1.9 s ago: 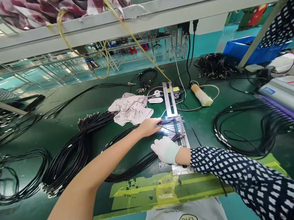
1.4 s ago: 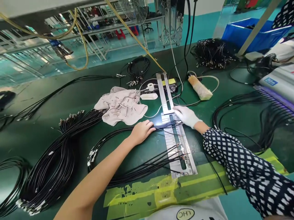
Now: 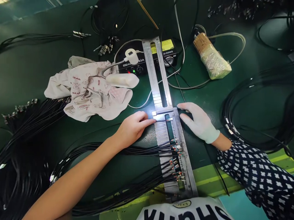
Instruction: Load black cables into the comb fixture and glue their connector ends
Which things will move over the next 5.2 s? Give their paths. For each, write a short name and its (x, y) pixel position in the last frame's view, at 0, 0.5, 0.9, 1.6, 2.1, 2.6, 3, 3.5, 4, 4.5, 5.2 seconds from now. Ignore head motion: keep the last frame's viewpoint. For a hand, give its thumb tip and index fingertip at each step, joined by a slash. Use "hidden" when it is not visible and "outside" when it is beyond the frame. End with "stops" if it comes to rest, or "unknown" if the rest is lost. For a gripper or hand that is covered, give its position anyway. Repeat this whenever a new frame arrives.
bundle of black cables with connector ends: (87, 147) (87, 147) (87, 147) (87, 147) (92, 149) (91, 148) (93, 147) (95, 147) stops
left hand: (146, 123)/(155, 121) (146, 122)/(155, 119) (149, 124)/(157, 120) (161, 123)/(169, 118) (158, 151)/(157, 150) (150, 129)/(156, 126) (150, 128)/(158, 124) (151, 128)/(160, 123) (148, 131)/(158, 125) (162, 148)/(158, 149) (162, 152)/(160, 152)

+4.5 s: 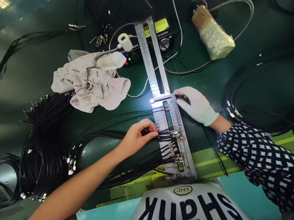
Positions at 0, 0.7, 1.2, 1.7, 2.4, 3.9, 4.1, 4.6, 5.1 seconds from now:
left hand: (158, 132)/(155, 133) (159, 136)/(157, 136) (161, 136)/(160, 136) (149, 117)/(158, 113) (148, 120)/(156, 114) (151, 121)/(159, 116) (153, 120)/(160, 116) (154, 128)/(159, 120) (154, 124)/(158, 122)

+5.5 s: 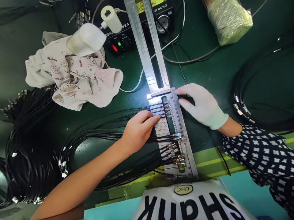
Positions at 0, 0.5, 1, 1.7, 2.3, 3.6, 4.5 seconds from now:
bundle of black cables with connector ends: (91, 133) (89, 136) (87, 137) (91, 135) (92, 133) (84, 147) (88, 143)
left hand: (154, 122)/(160, 117) (150, 129)/(158, 121) (156, 140)/(159, 136) (155, 138)/(158, 136) (141, 132)/(155, 125) (156, 147)/(159, 144) (151, 134)/(159, 128)
right hand: (181, 100)/(176, 94) (182, 101)/(176, 96) (183, 104)/(177, 99) (183, 104)/(176, 100) (182, 104)/(175, 100) (186, 112)/(180, 108) (187, 114)/(181, 109)

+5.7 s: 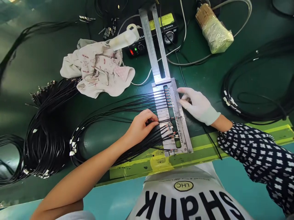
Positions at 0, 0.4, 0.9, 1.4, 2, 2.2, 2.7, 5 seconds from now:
bundle of black cables with connector ends: (100, 116) (104, 111) (106, 108) (110, 107) (107, 109) (107, 110) (108, 108) (71, 108)
left hand: (157, 122)/(157, 122) (153, 115)/(158, 114) (149, 111)/(161, 109) (151, 112)/(161, 108) (156, 122)/(163, 114) (157, 125)/(163, 119) (150, 119)/(157, 113) (129, 141)/(127, 129)

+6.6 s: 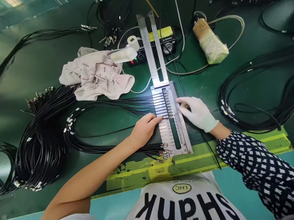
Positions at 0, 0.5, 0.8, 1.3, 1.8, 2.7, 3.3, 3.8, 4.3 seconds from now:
bundle of black cables with connector ends: (94, 105) (99, 103) (103, 102) (105, 103) (99, 110) (93, 110) (95, 109) (101, 104) (102, 104)
left hand: (156, 122)/(162, 119) (158, 122)/(163, 118) (158, 122)/(164, 118) (156, 124)/(163, 120) (159, 130)/(164, 125) (142, 161)/(145, 157) (157, 128)/(160, 126) (155, 126)/(163, 121) (155, 127)/(163, 122)

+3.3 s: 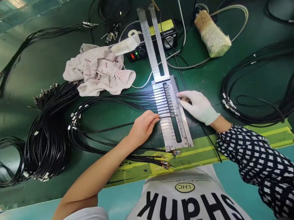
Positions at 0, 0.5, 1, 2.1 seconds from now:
bundle of black cables with connector ends: (97, 101) (103, 97) (104, 97) (104, 101)

